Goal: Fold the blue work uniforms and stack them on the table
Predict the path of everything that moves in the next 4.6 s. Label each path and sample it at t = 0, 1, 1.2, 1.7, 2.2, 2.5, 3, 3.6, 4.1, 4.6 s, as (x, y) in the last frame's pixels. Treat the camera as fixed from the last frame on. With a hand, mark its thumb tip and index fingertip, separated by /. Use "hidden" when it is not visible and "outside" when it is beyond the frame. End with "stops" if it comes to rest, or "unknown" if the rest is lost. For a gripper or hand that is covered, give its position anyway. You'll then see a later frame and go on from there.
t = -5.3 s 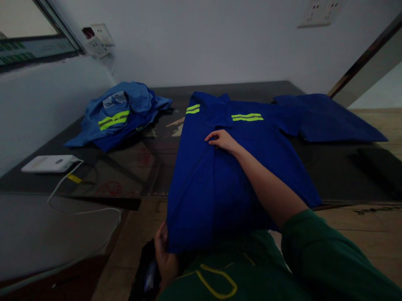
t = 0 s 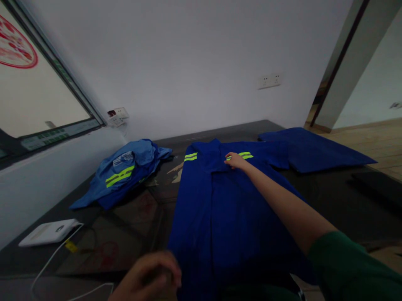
blue work shirt with yellow reflective stripes: (229, 205) (220, 171) (218, 171) (219, 174) (218, 177) (220, 178) (219, 180) (221, 185) (222, 182) (221, 186)
left hand: (173, 241)/(181, 243) (191, 136)/(192, 145) (192, 138)/(192, 147) (195, 143)/(191, 148) (189, 142)/(189, 147) (195, 143)/(192, 148) (192, 142)/(191, 141) (197, 151)/(193, 148) (200, 154)/(204, 152) (203, 172)/(206, 169)
right hand: (224, 162)/(224, 158) (218, 157)/(213, 150) (218, 151)/(216, 145) (218, 163)/(214, 156) (212, 162)/(207, 158) (216, 167)/(210, 164) (219, 171)/(213, 168) (221, 172)/(213, 169) (217, 167)/(214, 165) (210, 173)/(208, 173)

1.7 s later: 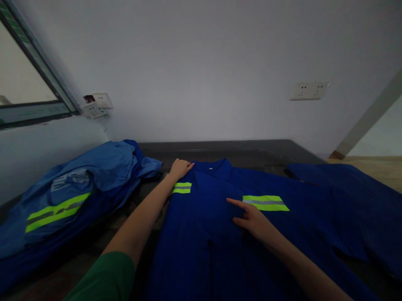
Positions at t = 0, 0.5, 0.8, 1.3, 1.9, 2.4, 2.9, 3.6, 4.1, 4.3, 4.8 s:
blue work shirt with yellow reflective stripes: (229, 236) (231, 250) (233, 253) (233, 265) (240, 282) outside outside outside outside outside outside
left hand: (195, 164)/(189, 171) (187, 162)/(187, 169) (196, 165)/(190, 171) (192, 164)/(191, 161) (197, 179)/(191, 171) (203, 197)/(209, 192) (205, 259)/(213, 250) (218, 246)/(215, 245) (215, 239)/(221, 219) (212, 226)/(216, 209) (197, 202)/(202, 195)
right hand: (233, 222)/(225, 200) (226, 236)/(216, 215) (231, 242)/(219, 226) (237, 251)/(223, 233) (242, 259)/(224, 238) (236, 251)/(229, 241) (219, 255)/(214, 253) (233, 266)/(219, 265) outside/(207, 282) outside/(206, 285) outside/(208, 288)

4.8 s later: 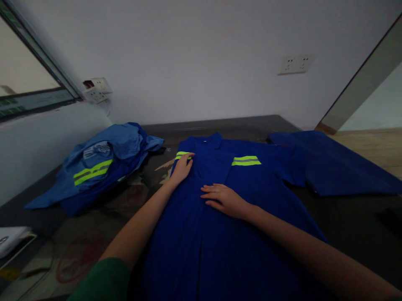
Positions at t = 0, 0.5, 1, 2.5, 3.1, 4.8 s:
blue work shirt with yellow reflective stripes: (221, 212) (217, 207) (214, 205) (231, 211) stops
left hand: (192, 160)/(197, 155) (191, 164)/(198, 162) (192, 163)/(197, 160) (206, 181)/(205, 170) (202, 171)/(201, 162) (252, 137)/(249, 138)
right hand: (206, 201)/(199, 197) (191, 177)/(196, 173) (194, 174)/(197, 171) (256, 221)/(246, 208) (252, 206)/(242, 192) unknown

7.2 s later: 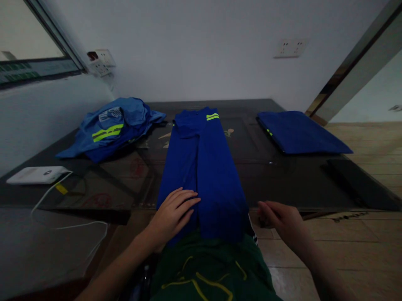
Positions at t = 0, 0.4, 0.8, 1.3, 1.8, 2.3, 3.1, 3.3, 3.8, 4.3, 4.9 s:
blue work shirt with yellow reflective stripes: (200, 166) (201, 165) (203, 162) (200, 154) (199, 147) (201, 149) (198, 143) (199, 146) stops
left hand: (191, 209)/(202, 199) (208, 172)/(215, 164) (207, 184)/(214, 174) (195, 139)/(202, 131) (194, 137)/(200, 131) (194, 134)/(197, 136) (198, 133)/(197, 139) (198, 137)/(197, 142) (193, 147)/(198, 142) (195, 146)/(195, 141) (191, 140)/(194, 141)
right hand: (256, 205)/(256, 218) (240, 218)/(233, 213) unknown

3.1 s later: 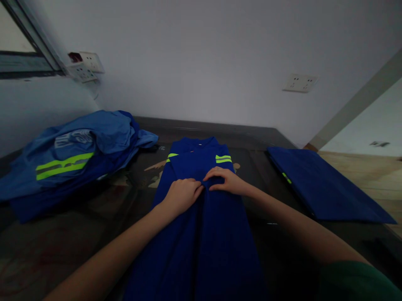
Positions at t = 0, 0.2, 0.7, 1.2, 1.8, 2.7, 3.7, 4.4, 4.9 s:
blue work shirt with yellow reflective stripes: (201, 205) (201, 208) (200, 210) (198, 211) (200, 211) (201, 210) (202, 202) (199, 197) (198, 197)
left hand: (202, 186)/(198, 191) (200, 193)/(198, 197) (193, 210)/(200, 199) (194, 204)/(196, 194) (189, 196)/(194, 197) (197, 199)/(196, 199) (209, 202)/(212, 183) (209, 201)/(211, 182) (209, 200)/(209, 181)
right hand: (208, 190)/(204, 183) (203, 189)/(204, 186) (201, 187)/(203, 190) (199, 190)/(202, 190) (202, 187)/(204, 188) (199, 189)/(194, 176) (213, 151)/(217, 146) (219, 148)/(221, 147) (223, 144)/(223, 144)

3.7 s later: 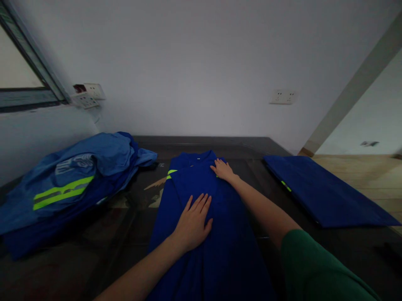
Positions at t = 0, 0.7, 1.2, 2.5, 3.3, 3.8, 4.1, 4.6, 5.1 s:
blue work shirt with yellow reflective stripes: (204, 219) (201, 214) (200, 213) (204, 221) (195, 215) (198, 209) (200, 211) (203, 211) (202, 219)
right hand: (212, 164)/(214, 159) (217, 160)/(218, 159) (220, 156)/(221, 157) (201, 177)/(202, 167) (163, 173)/(166, 163) (172, 161)/(173, 156) (171, 160)/(168, 156) (171, 160)/(169, 157) (160, 171)/(165, 161)

